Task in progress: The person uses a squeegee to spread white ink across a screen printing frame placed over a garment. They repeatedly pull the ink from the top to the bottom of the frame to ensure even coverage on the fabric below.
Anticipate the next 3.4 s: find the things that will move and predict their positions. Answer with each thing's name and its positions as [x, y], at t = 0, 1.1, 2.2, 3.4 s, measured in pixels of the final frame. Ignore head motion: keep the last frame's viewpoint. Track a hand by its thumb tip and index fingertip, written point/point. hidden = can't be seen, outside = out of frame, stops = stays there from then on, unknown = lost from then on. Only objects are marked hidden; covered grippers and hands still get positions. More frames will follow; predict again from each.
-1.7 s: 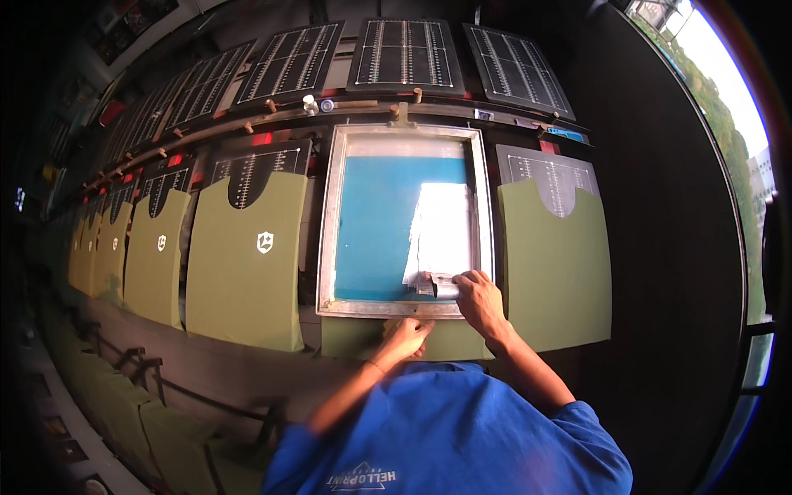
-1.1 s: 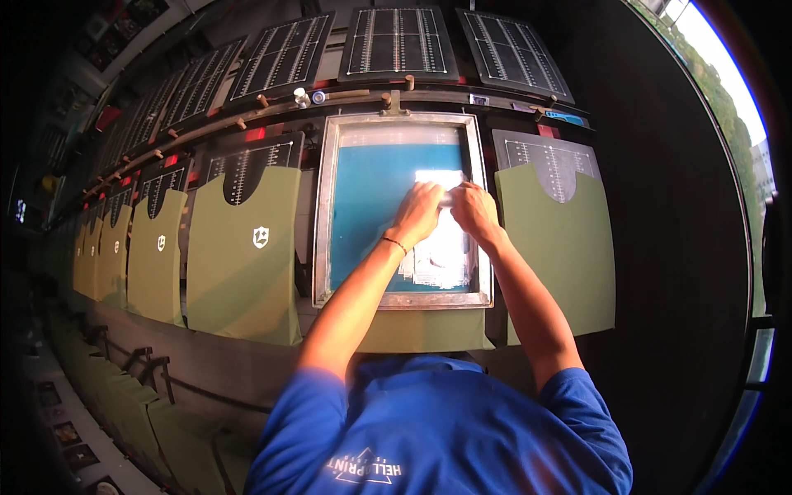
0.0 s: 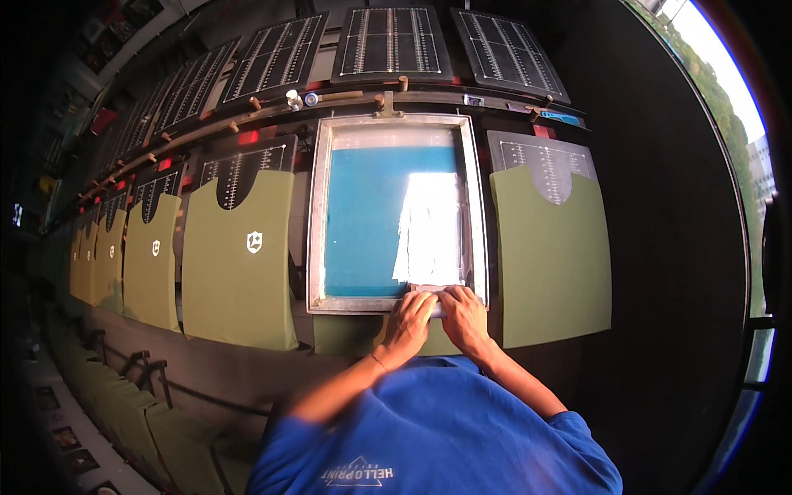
metal screen printing frame with blue mesh: [397, 212] [397, 212] [398, 213] [566, 213]
metal-handled squeegee: [436, 299] [436, 294] [439, 299] [595, 280]
left hand: [421, 315]/[434, 299] [418, 314]/[431, 295] [304, 263]/[303, 274] [483, 258]/[480, 270]
right hand: [450, 307]/[440, 295] [444, 309]/[438, 289] [486, 274]/[477, 267] [613, 263]/[604, 259]

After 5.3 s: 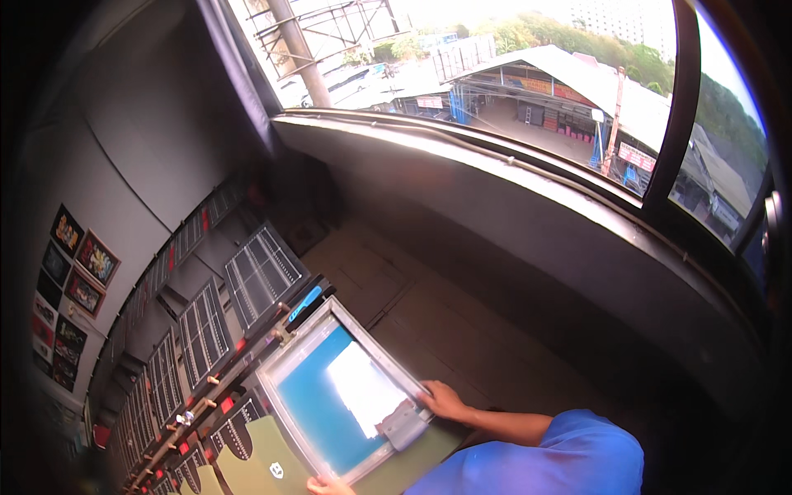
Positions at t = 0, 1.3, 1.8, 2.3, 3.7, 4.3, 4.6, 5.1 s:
metal-handled squeegee: [403, 424] [403, 424] [409, 421] [358, 367] [382, 408] [355, 375] [395, 426] [352, 371]
left hand: [317, 475]/[305, 477] [405, 455]/[403, 452] [422, 440]/[429, 437] [418, 431]/[432, 432] [381, 417]/[376, 403] [356, 385]/[351, 375] [397, 440]/[392, 424] [353, 383]/[350, 372]
right hand: [418, 394]/[421, 383] [434, 417]/[425, 394] [428, 422]/[412, 415] [368, 361]/[365, 361] [394, 400]/[387, 398] [365, 370]/[362, 370] [407, 421]/[397, 417] [363, 367]/[363, 367]

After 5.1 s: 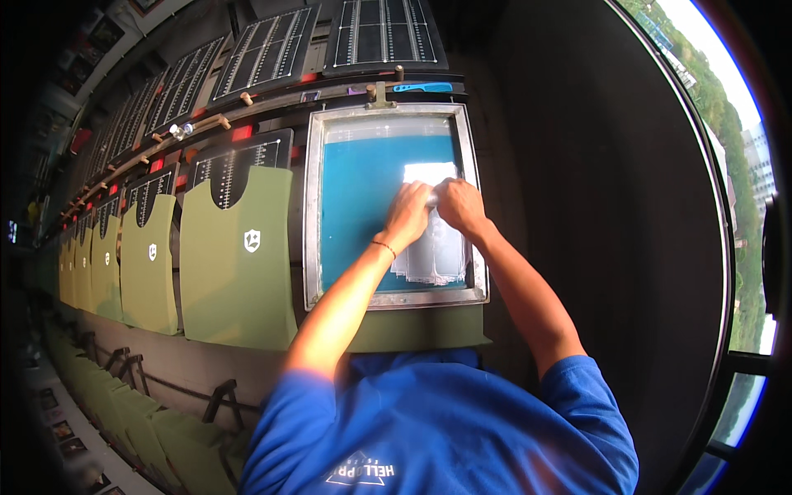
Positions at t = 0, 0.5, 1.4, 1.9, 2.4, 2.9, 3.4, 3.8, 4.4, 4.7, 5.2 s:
metal screen printing frame with blue mesh: [395, 203] [395, 203] [389, 201] [386, 198] [325, 239] [246, 430] outside [374, 469] [374, 472] [381, 469] [366, 455]
metal-handled squeegee: [433, 196] [440, 273] [439, 280] [435, 274] [400, 328] [337, 382] [333, 431] [324, 423] [321, 431] [328, 426] [315, 406]
left hand: [423, 208]/[431, 195] [433, 289]/[441, 273] [306, 256]/[305, 254] [306, 246]/[303, 249] [251, 342]/[256, 334] [336, 490]/[332, 489] [447, 468]/[445, 453] [435, 436]/[434, 423] [430, 442]/[432, 429] [450, 431]/[441, 426] [437, 404]/[425, 402]
right hand: [444, 200]/[441, 199] [451, 280]/[446, 268] [487, 258]/[478, 254] [481, 255]/[477, 249] [446, 289]/[441, 272] [296, 352]/[289, 342] [296, 448]/[297, 447] [298, 444]/[298, 441] [296, 447]/[297, 444] [297, 441]/[300, 437] [290, 426]/[291, 423]

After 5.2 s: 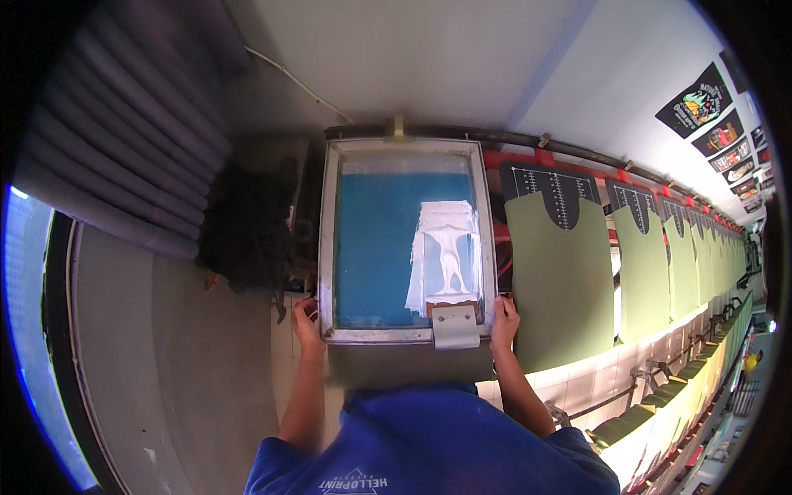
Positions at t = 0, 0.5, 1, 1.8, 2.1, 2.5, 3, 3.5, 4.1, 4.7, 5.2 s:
metal-handled squeegee: [454, 325] [453, 323] [455, 292] [450, 314] [452, 262] [449, 314] [453, 246] [446, 329] [451, 274] [447, 330] [437, 321]
left hand: [297, 301]/[313, 300] [373, 321]/[375, 316] [441, 331]/[447, 342] [438, 347]/[425, 339] [442, 273]/[448, 263] [438, 327]/[449, 307] [447, 257]/[452, 241] [432, 344]/[443, 326] [443, 286]/[452, 270] [406, 336]/[395, 316] [310, 300]/[312, 306]
right hand: [498, 299]/[495, 297] [472, 315]/[484, 295] [467, 302]/[467, 291] [461, 328]/[455, 313] [466, 269]/[459, 257] [462, 318]/[457, 307] [464, 252]/[458, 242] [456, 336]/[450, 324] [463, 277]/[459, 268] [473, 328]/[482, 310] [484, 299]/[484, 293]

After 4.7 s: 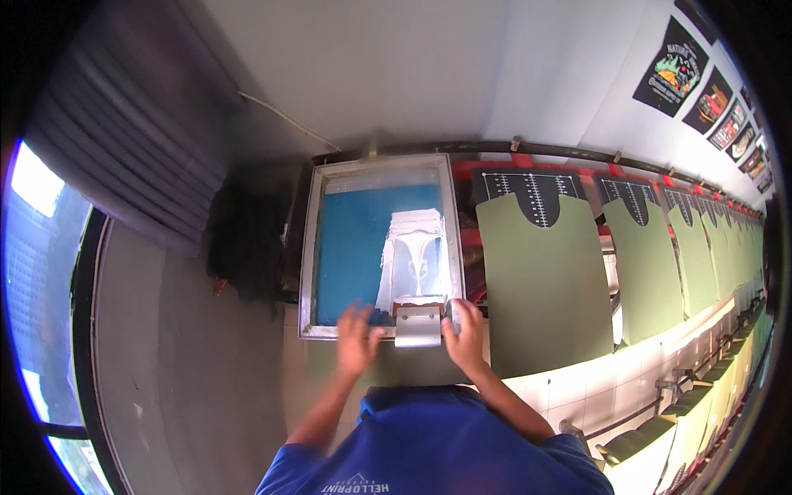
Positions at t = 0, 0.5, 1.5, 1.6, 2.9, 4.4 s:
metal screen printing frame with blue mesh: [382, 245] [382, 245] [544, 246] [545, 245] [534, 240] [531, 242]
metal-handled squeegee: [418, 324] [419, 322] [586, 318] [586, 315] [572, 311] [565, 211]
left hand: [379, 329]/[367, 309] [302, 302]/[306, 309] [471, 307]/[466, 313] [473, 305]/[468, 312] [452, 299]/[453, 300] [569, 318]/[575, 329]
right hand: [445, 323]/[454, 304] [463, 298]/[466, 294] [610, 297]/[605, 290] [610, 296]/[606, 289] [602, 285]/[597, 293] [578, 215]/[573, 209]

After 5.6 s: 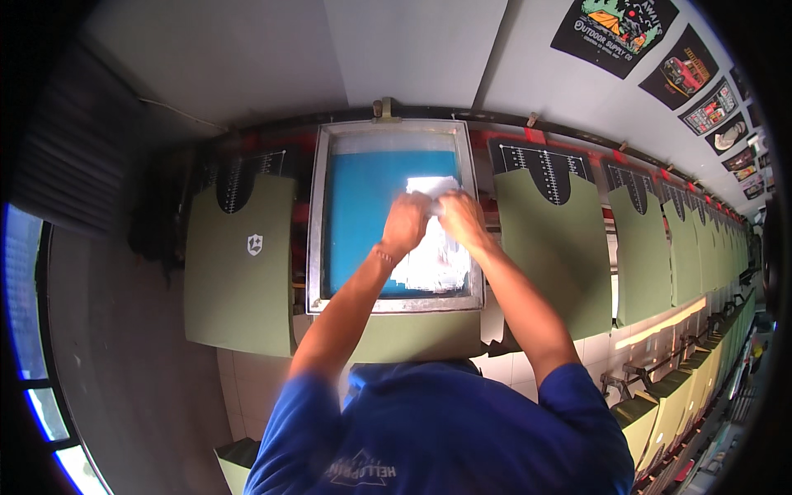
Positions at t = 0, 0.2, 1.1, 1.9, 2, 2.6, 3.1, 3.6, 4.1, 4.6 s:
metal screen printing frame with blue mesh: [395, 214] [395, 214] [395, 214] [395, 214] [395, 214] [395, 214] [394, 212] [470, 224] [563, 217] [559, 214]
metal-handled squeegee: [434, 205] [437, 276] [438, 302] [434, 225] [433, 247] [432, 293] [430, 290] [510, 307] [589, 285] [583, 278]
left hand: [423, 217]/[429, 206] [427, 287]/[431, 271] [425, 316]/[433, 297] [425, 238]/[428, 225] [423, 262]/[427, 246] [381, 291]/[369, 273] [307, 264]/[306, 276] [374, 287]/[372, 295] [497, 268]/[485, 282] [483, 261]/[475, 272]
right hand: [448, 213]/[442, 209] [450, 280]/[444, 270] [451, 307]/[443, 295] [445, 234]/[443, 225] [446, 255]/[442, 245] [467, 284]/[473, 270] [476, 268]/[472, 265] [550, 283]/[541, 281] [613, 268]/[605, 267] [607, 261]/[600, 258]

